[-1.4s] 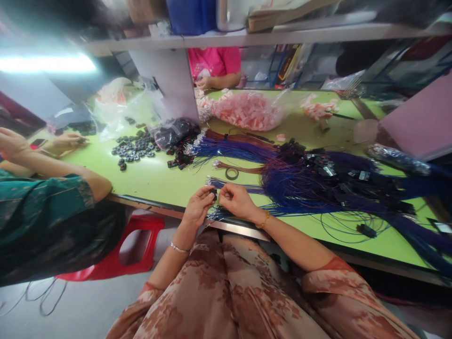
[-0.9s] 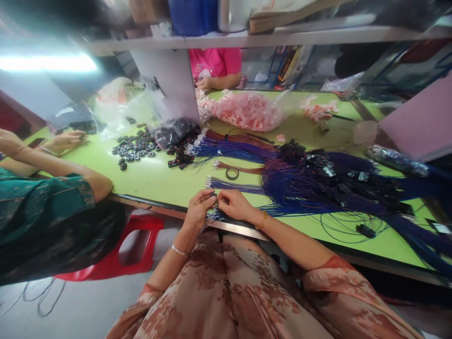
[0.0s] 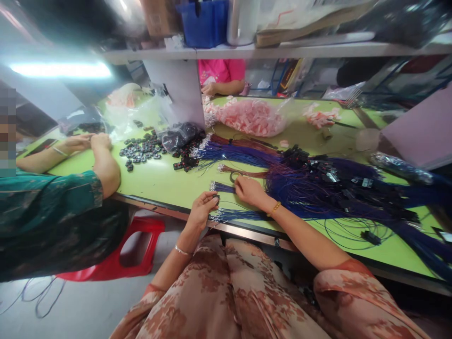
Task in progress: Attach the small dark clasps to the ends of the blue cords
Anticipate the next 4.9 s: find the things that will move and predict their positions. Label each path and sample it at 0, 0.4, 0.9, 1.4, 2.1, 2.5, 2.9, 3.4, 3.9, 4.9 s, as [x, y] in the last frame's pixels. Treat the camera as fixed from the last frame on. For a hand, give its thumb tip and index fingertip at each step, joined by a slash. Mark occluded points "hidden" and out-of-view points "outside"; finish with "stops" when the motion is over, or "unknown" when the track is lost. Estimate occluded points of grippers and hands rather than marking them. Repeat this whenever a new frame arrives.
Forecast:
small black clasp: [216, 198] [219, 193] [219, 194] [219, 194] [221, 196] [221, 194] [221, 195] [225, 190] [227, 190] [230, 191]
left hand: [219, 199]/[217, 194] [219, 195]/[217, 191] [219, 194]/[218, 189] [220, 194]/[218, 189] [221, 195]/[218, 192] [221, 193]/[219, 191] [221, 194]/[219, 191] [223, 189]/[221, 187] [226, 189]/[224, 186] [233, 188]/[227, 187]
right hand: [237, 186]/[236, 186] [222, 189]/[222, 191] [227, 197]/[230, 201] [228, 198]/[230, 201] [225, 199]/[225, 201] [230, 169]/[229, 172] [227, 160]/[227, 161] [233, 185]/[235, 186] [234, 189]/[235, 189] [235, 190]/[235, 192]

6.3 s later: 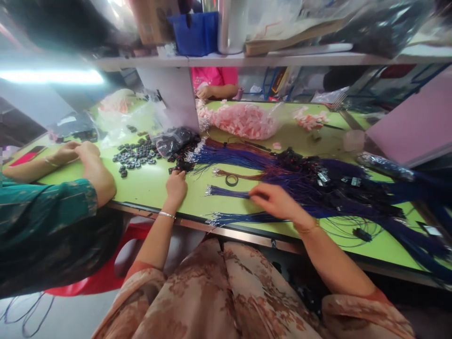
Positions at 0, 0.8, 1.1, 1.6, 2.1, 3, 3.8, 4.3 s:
small black clasp: hidden [187, 187] [208, 197] [219, 200] [220, 201] stops
left hand: [184, 176]/[187, 176] [192, 190]/[190, 184] [208, 196]/[208, 192] [218, 200]/[219, 194] [221, 201]/[220, 195] [225, 204]/[219, 201] [226, 204]/[221, 200] [224, 200]/[221, 197]
right hand: [257, 196]/[254, 196] [234, 208]/[234, 212] [232, 205]/[231, 206] [230, 205]/[232, 206] [229, 205]/[231, 206] [230, 197]/[229, 199] [221, 189]/[222, 192] [232, 200]/[234, 203]

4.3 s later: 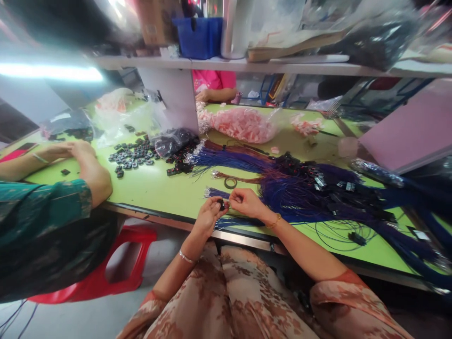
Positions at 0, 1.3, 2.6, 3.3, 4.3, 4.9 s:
small black clasp: [221, 204] [222, 204] [222, 201] [224, 200] [228, 201] [229, 199]
right hand: [231, 203]/[232, 206] [228, 207]/[229, 211] [229, 192]/[228, 193] [233, 199]/[235, 201] [232, 200]/[232, 202] [240, 199]/[235, 190]

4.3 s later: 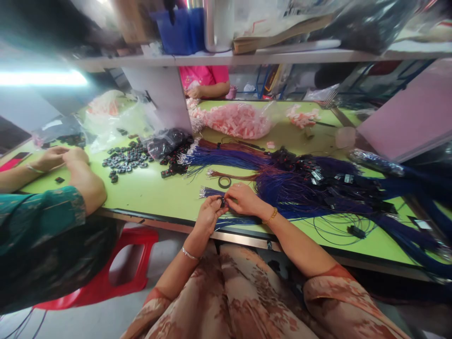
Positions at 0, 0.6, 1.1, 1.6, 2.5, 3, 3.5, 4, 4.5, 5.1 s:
small black clasp: hidden hidden hidden hidden [172, 192] [180, 198] [206, 205] [210, 207] [212, 209] [212, 210]
right hand: [227, 200]/[227, 202] [234, 198]/[229, 190] [296, 164]/[296, 161] [227, 212]/[225, 212] [222, 207]/[222, 209] [220, 206]/[219, 208] [219, 209]/[220, 210] [220, 210]/[225, 214] [219, 212]/[223, 216] [221, 206]/[221, 208]

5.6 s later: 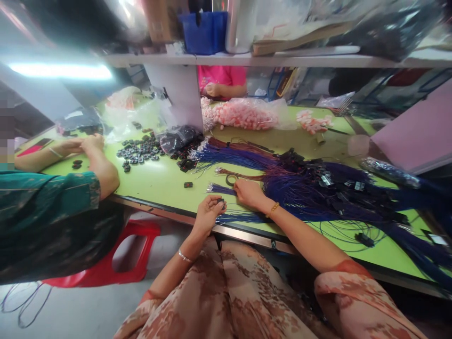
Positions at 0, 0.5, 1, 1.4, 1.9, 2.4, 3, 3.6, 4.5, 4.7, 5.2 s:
small black clasp: [221, 202] [223, 201] [223, 201] [223, 201] [224, 201] [225, 202] [226, 199] [226, 199] [228, 198] stops
left hand: [225, 203]/[221, 199] [225, 199]/[222, 196] [224, 199]/[221, 196] [223, 199]/[222, 196] [225, 199]/[222, 196] [228, 200]/[224, 198] [227, 197]/[224, 195] [227, 198]/[224, 195] [228, 196]/[226, 192] [228, 196]/[226, 193] [233, 197]/[227, 194]
right hand: [237, 189]/[237, 191] [219, 188]/[220, 190] [230, 199]/[233, 204] [231, 200]/[236, 207] [230, 201]/[234, 206] [229, 205]/[230, 208] [246, 174]/[245, 176] [230, 175]/[230, 177] [235, 194]/[237, 198] stops

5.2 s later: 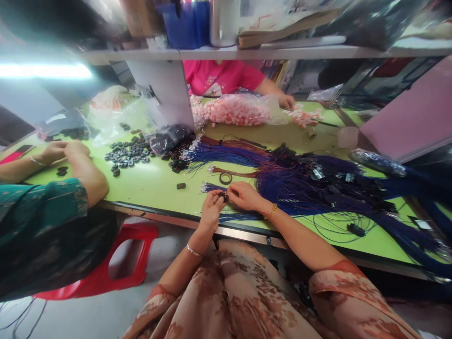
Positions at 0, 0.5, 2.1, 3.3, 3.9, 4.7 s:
small black clasp: [182, 186] [182, 186] [180, 190] [200, 201] stops
left hand: [226, 196]/[221, 193] [227, 196]/[222, 194] [185, 193]/[181, 186] [198, 202]/[199, 195] [200, 202]/[200, 196] [200, 202]/[197, 199]
right hand: [228, 193]/[232, 198] [229, 196]/[230, 198] [223, 206]/[222, 208] [209, 205]/[212, 208] [208, 207]/[212, 209] [223, 190]/[224, 191]

